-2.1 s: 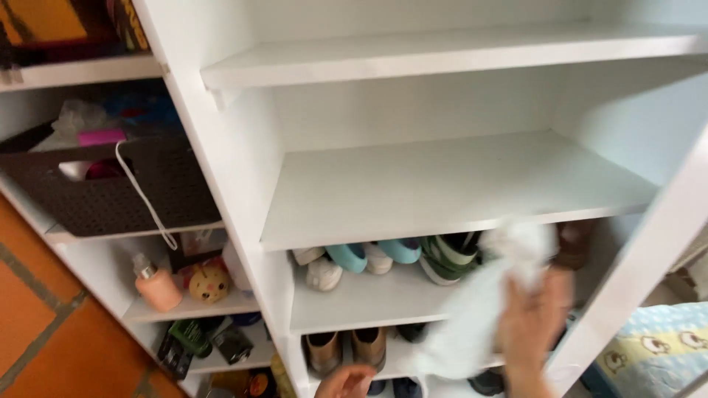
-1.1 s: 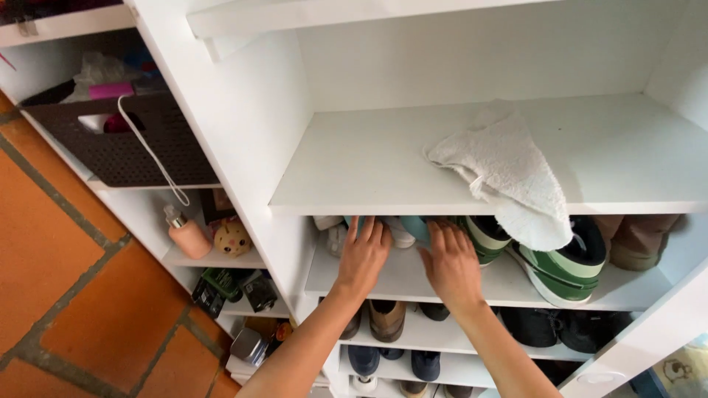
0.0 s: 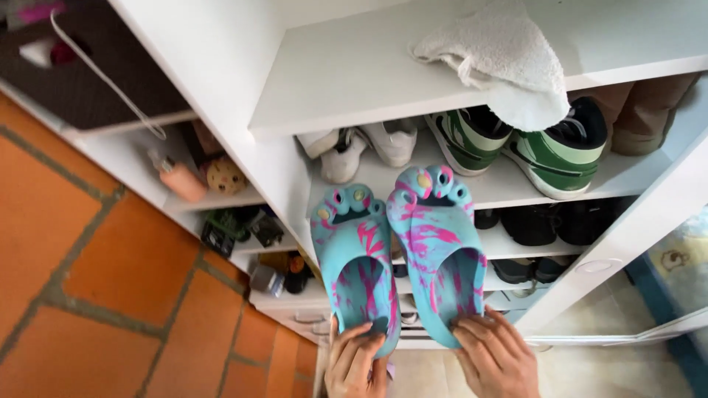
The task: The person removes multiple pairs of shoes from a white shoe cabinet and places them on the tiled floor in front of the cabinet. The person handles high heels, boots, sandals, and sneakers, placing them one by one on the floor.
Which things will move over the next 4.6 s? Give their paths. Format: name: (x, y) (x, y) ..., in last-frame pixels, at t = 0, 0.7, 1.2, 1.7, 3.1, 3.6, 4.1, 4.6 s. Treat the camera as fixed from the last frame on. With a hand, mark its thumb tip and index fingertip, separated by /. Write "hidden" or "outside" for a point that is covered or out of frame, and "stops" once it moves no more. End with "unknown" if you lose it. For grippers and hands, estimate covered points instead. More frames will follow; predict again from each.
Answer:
blue and pink slide sandal: (354, 265) (401, 385) outside outside stops
blue and pink slide sandal: (439, 254) (449, 372) outside (437, 396) (438, 385) stops
left hand: (382, 341)/(385, 339) outside outside outside outside (381, 365)/(376, 352) (375, 356)/(372, 338) (489, 245)/(481, 212)
right hand: (452, 345)/(455, 329) outside outside outside outside (426, 384)/(424, 380) (428, 352)/(427, 345) (536, 226)/(547, 196)

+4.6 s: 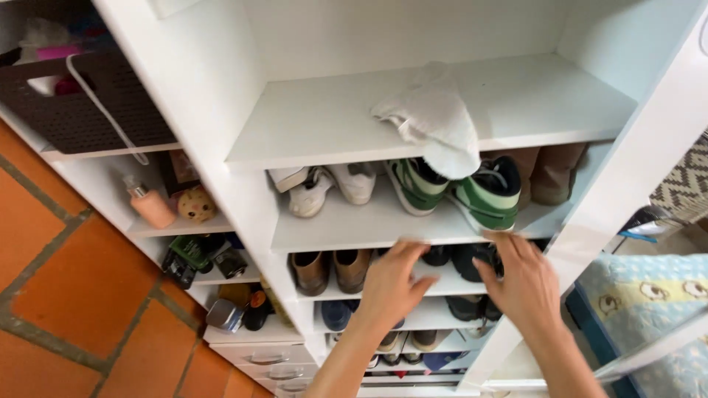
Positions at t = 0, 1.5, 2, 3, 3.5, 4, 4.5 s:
green high-top sneaker: (417, 185) (383, 323) (407, 397) outside outside stops
green high-top sneaker: (487, 196) (457, 323) (464, 396) outside outside stops
left hand: (435, 279)/(429, 249) outside outside outside outside outside outside
right hand: (477, 264)/(485, 237) (451, 395)/(482, 396) outside outside outside outside outside

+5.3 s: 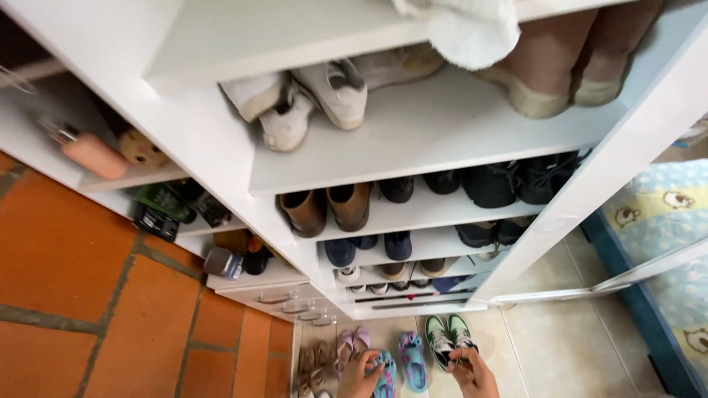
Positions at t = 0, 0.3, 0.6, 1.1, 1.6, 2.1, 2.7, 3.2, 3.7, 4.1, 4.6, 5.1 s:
dusty pink ankle boot: (608, 53) (608, 53) (608, 53) (613, 60) (569, 76) (610, 114) (656, 208) (425, 138) (427, 120) (430, 132) (439, 134) (360, 291)
dusty pink ankle boot: (537, 64) (537, 64) (537, 64) (554, 75) (520, 76) (494, 101) (493, 106) (493, 106) (493, 106) (486, 123) (491, 144) (423, 287)
left hand: (385, 362)/(381, 355) (401, 337)/(400, 323) (480, 236)/(482, 223) (551, 80)/(521, 64) (530, 81)/(495, 60) (492, 140)/(469, 125) (437, 176)/(437, 161) (411, 188)/(402, 163) (428, 146)/(392, 111) (432, 114)/(415, 101) (437, 172)/(426, 167) (359, 336)/(345, 342)
right hand: (452, 360)/(451, 358) (463, 321)/(463, 313) (522, 206)/(539, 175) (576, 63)/(647, 38) (537, 102)/(565, 111) (573, 158)/(607, 155) (674, 250)/(700, 247) (429, 182)/(451, 189) (485, 129)/(501, 111) (495, 109)/(512, 93) (505, 166)/(509, 166) (433, 312)/(461, 341)

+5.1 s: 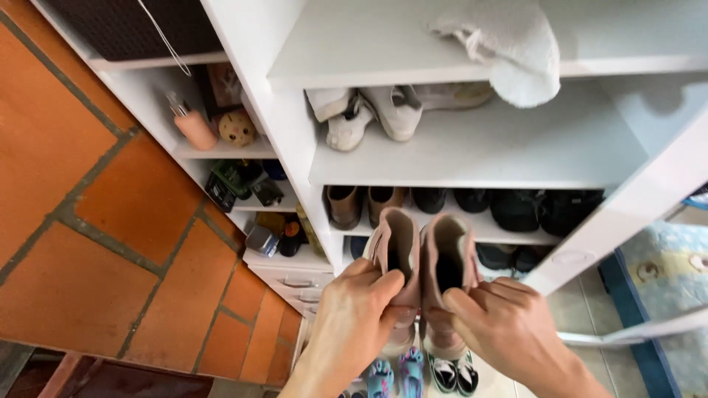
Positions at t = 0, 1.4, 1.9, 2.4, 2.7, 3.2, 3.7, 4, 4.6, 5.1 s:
dusty pink ankle boot: (395, 271) outside outside outside stops
dusty pink ankle boot: (447, 276) outside outside outside stops
left hand: (389, 306)/(381, 304) outside outside outside outside outside outside outside (379, 391)/(380, 377) (360, 283)/(356, 268)
right hand: (453, 296)/(473, 320) outside outside outside outside outside outside outside outside/(425, 388) (408, 261)/(406, 248)

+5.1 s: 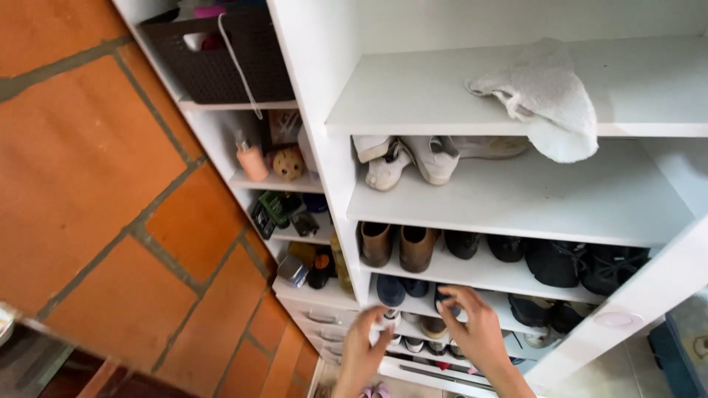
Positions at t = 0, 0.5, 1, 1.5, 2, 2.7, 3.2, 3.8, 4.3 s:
white sneaker with gray laces: (371, 147) (376, 148) (386, 167) (374, 196) (371, 260) (387, 321) (421, 397) outside outside
white sneaker with gray laces: (433, 158) (433, 158) (439, 171) (461, 197) (417, 207) (462, 307) (494, 384) outside outside
left hand: (392, 325)/(388, 308) (386, 158)/(368, 131) (390, 190)/(375, 159) (364, 250)/(368, 249) (347, 320)/(355, 313) (408, 386)/(392, 384) outside outside outside
right hand: (442, 307)/(441, 293) (427, 189)/(441, 155) (440, 192)/(442, 174) (449, 245)/(463, 238) (412, 258)/(422, 254) (464, 372)/(486, 362) outside outside outside

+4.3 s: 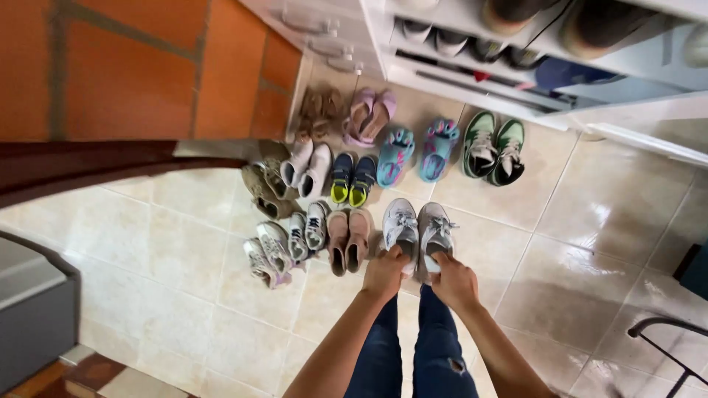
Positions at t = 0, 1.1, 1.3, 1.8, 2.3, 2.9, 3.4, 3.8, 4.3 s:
white sneaker with gray laces: (400, 232) (414, 188) (414, 184) (416, 186) (416, 186) (416, 186) hidden hidden hidden
white sneaker with gray laces: (436, 238) (434, 194) (435, 194) (439, 192) (439, 192) (439, 192) hidden hidden hidden
left hand: (404, 275)/(403, 267) (410, 219)/(411, 220) (413, 215)/(415, 217) (415, 225)/(417, 216) (403, 231)/(399, 222) (395, 260)/(392, 235) (408, 186)/(421, 153) unknown
right hand: (433, 274)/(432, 259) (428, 227)/(430, 223) (431, 225)/(433, 221) (430, 230)/(438, 218) (447, 221)/(450, 203) (452, 298)/(449, 267) (594, 336)/(589, 280) unknown

